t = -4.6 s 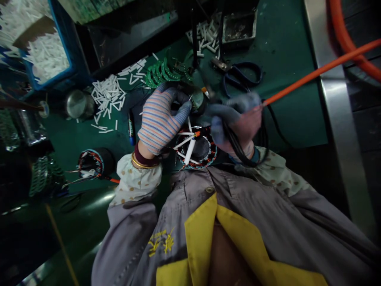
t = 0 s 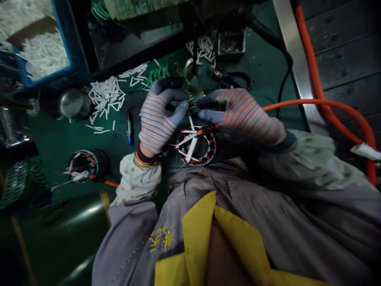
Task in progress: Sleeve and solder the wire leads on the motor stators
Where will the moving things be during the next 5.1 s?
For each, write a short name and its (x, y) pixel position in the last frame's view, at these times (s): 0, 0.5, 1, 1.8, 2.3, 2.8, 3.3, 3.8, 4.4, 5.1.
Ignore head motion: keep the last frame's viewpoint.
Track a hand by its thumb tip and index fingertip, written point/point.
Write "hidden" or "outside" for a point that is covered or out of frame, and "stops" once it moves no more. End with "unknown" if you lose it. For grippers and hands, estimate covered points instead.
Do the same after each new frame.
motor stator with orange cable: (196, 146) (196, 146) (212, 143) outside outside hidden hidden hidden hidden hidden
motor stator with orange cable: hidden hidden hidden outside (361, 71) (257, 153) (196, 151) (196, 153) stops
blue and black marker: (129, 127) (163, 156) (146, 126) (138, 126) (140, 125) hidden hidden hidden (140, 141) (140, 141)
curved green circuit board: (190, 97) (188, 106) hidden hidden hidden hidden hidden hidden hidden hidden
left hand: (179, 107)/(178, 107) (162, 156)/(163, 148) (147, 113)/(146, 114) (130, 111)/(131, 110) (131, 110)/(134, 110) (151, 93)/(144, 91) (158, 86)/(161, 74) (176, 98)/(194, 88) (206, 132)/(201, 127) (191, 106)/(184, 106)
right hand: (203, 109)/(201, 105) (220, 124)/(211, 114) (211, 144)/(210, 145) outside (329, 72)/(341, 75) (255, 157)/(249, 145) (228, 113)/(214, 102) unknown

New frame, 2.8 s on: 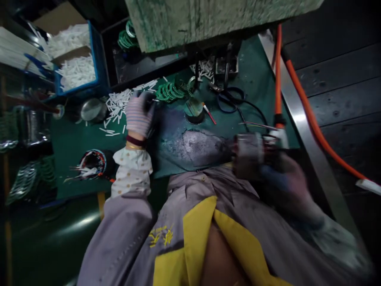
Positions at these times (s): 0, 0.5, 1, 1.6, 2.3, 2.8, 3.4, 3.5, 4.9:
motor stator with orange cable: (253, 155) (196, 154) stops
short white sleeves: hidden hidden hidden hidden (184, 110) (188, 113) (190, 114) (190, 114) (204, 127)
left hand: (159, 101)/(153, 99) (165, 95)/(169, 85) (180, 105)/(197, 97) (204, 131)/(201, 128) (192, 110)/(187, 110) (199, 113)/(189, 115) (199, 114)/(194, 114) (199, 114)/(193, 115) (204, 139)/(203, 126)
right hand: (248, 156)/(245, 147) (226, 119)/(213, 109) unknown

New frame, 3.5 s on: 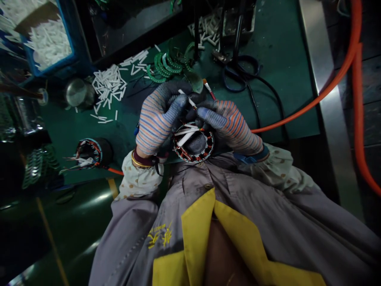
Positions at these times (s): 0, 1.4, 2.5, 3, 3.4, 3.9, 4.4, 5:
black soldering iron: (239, 28) (239, 28) hidden (220, 105) (221, 111) (222, 121) (230, 106) (211, 93)
short white sleeves: (185, 95) (203, 111) hidden hidden hidden hidden hidden hidden
left hand: (196, 95)/(189, 96) (204, 125)/(203, 109) (204, 109)/(197, 110) (203, 108)/(201, 111) (197, 102)/(191, 99) (196, 102)/(189, 102) (192, 101)/(192, 101) (194, 100)/(190, 99)
right hand: (188, 105)/(194, 122) (214, 100)/(212, 91) unknown

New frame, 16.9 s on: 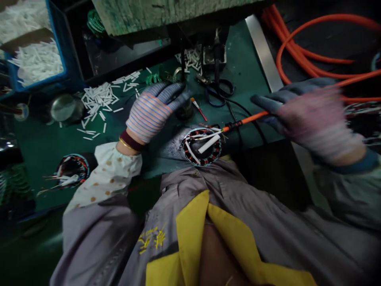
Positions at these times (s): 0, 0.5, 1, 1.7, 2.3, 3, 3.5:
motor stator with orange cable: (202, 145) (206, 149) (195, 150) (192, 149) stops
small red-handled brush: (199, 110) (199, 110) (199, 110) (199, 110) (199, 110) (199, 110) (202, 101)
short white sleeves: hidden hidden hidden (178, 111) (174, 108) (178, 113) (198, 118)
left hand: (176, 104)/(190, 93) (208, 140)/(198, 138) (192, 125)/(179, 136) (171, 110)/(170, 105) (176, 102)/(172, 108) (194, 110)/(179, 117) (176, 109)/(178, 105)

